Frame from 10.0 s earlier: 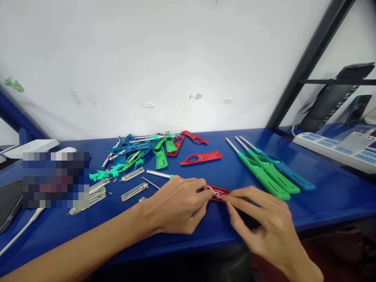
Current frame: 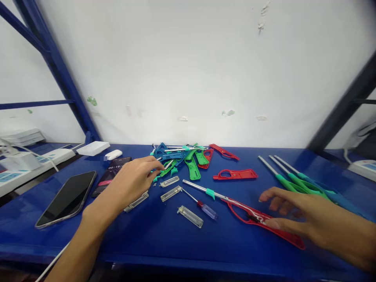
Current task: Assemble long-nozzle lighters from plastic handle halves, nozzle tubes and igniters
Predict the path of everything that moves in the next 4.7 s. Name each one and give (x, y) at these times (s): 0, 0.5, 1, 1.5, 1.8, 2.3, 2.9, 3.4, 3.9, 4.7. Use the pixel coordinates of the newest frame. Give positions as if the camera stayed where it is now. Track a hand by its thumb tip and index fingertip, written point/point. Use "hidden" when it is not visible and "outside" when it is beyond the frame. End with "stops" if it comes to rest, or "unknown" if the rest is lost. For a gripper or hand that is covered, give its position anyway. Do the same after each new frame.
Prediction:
clear plastic lighter fuel tank: (191, 217) (191, 217) (190, 215) (195, 214) (195, 214) (193, 216) (196, 215) (196, 215) (194, 202) (206, 187)
left hand: (157, 170)/(164, 172) (165, 171)/(167, 175) (179, 197)/(182, 201) (145, 172)/(150, 176) (134, 178)/(139, 184) (127, 184)/(132, 185) (126, 182)/(130, 184) (138, 185)/(134, 182) (155, 167)/(156, 172) (183, 182)/(188, 181)
right hand: (266, 215)/(262, 204) (251, 202)/(247, 195) (195, 222)/(195, 216) (202, 215)/(205, 221) (200, 217)/(205, 221) (199, 217)/(205, 223) (202, 214)/(204, 218) (204, 212)/(206, 221) (199, 205)/(204, 208) (213, 192)/(206, 186)

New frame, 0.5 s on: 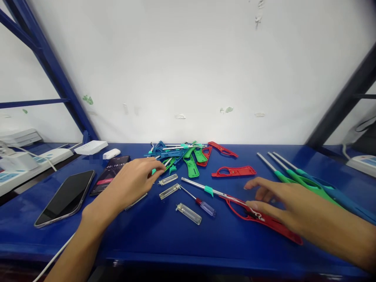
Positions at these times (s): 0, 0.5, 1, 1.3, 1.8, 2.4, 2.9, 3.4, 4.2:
clear plastic lighter fuel tank: (189, 214) (187, 212) (192, 211) (193, 211) (191, 213) (193, 212) (193, 212) (191, 200) (201, 184)
left hand: (162, 170)/(164, 173) (177, 195)/(179, 199) (142, 170)/(147, 174) (131, 177)/(136, 182) (125, 183)/(130, 184) (124, 181)/(128, 182) (136, 184)/(132, 180) (152, 165)/(153, 171) (178, 180)/(184, 179)
right hand: (248, 198)/(244, 192) (192, 219)/(193, 213) (199, 212)/(202, 218) (197, 214)/(203, 218) (197, 214)/(202, 220) (199, 211)/(201, 215) (201, 209)/(203, 217) (196, 203)/(201, 205) (209, 190)/(202, 184)

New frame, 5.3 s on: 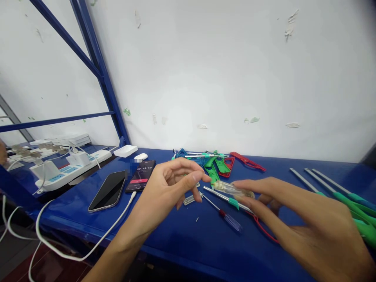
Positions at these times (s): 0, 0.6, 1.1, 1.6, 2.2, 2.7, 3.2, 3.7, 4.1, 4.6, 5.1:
clear plastic lighter fuel tank: (233, 190) (231, 192) (234, 188) (233, 191) (234, 189) (238, 185) (244, 184) (239, 191) (237, 191) stops
left hand: (207, 172)/(203, 176) (215, 178)/(215, 186) (215, 178)/(215, 184) (215, 181)/(211, 187) (217, 185)/(216, 197) (226, 183)/(216, 192) (227, 186)/(219, 193) (226, 185)/(219, 195) (219, 185)/(218, 195) (211, 189)/(221, 200) (210, 189)/(220, 200)
right hand: (245, 197)/(235, 191) (242, 201)/(232, 191) (245, 195)/(234, 187) (244, 198)/(235, 191) (245, 181)/(237, 179) (249, 173)/(242, 179) (248, 174)/(247, 176) (243, 178)/(233, 187) (241, 178)/(233, 189) (236, 181)/(228, 184) (236, 179)/(229, 185)

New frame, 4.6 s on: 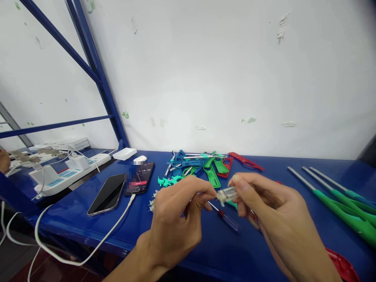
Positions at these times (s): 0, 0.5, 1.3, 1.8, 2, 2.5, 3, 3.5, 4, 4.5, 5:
red lighter handle half with metal nozzle tube: (254, 219) (254, 219) (254, 219) (261, 225) (259, 225) (262, 226) (262, 224) (260, 223) (263, 233) (255, 230) (254, 227)
clear plastic lighter fuel tank: (230, 194) (230, 193) outside (331, 222) (317, 229) (320, 235) (319, 235) (315, 235) (313, 245) (327, 236) (330, 237)
left hand: (208, 190)/(217, 201) (207, 190)/(217, 201) (244, 217)/(254, 223) (266, 211)/(267, 215) (262, 212)/(261, 215) (255, 207)/(262, 211) (244, 200)/(252, 210) (241, 200)/(246, 212) (270, 218)/(277, 229) (284, 229)/(274, 234) (282, 229)/(275, 229)
right hand: (232, 182)/(224, 185) (232, 180)/(226, 186) outside (327, 217)/(311, 223) (309, 223)/(298, 224) (310, 228)/(304, 228) (310, 230)/(302, 226) (307, 230)/(295, 227) (303, 240)/(290, 237) (319, 231)/(307, 227) (318, 229)/(308, 227)

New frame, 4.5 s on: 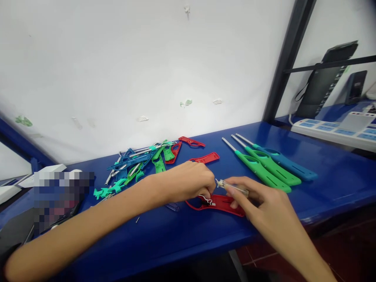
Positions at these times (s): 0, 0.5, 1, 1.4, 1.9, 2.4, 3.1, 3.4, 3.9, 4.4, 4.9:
left hand: (210, 195)/(203, 202) (209, 195)/(204, 198) (205, 188)/(199, 196) (203, 188)/(198, 195) (205, 189)/(198, 195) (198, 191)/(196, 195) (202, 191)/(196, 199) (202, 189)/(198, 198) (202, 191)/(197, 197) (203, 191)/(203, 193) (206, 192)/(209, 193)

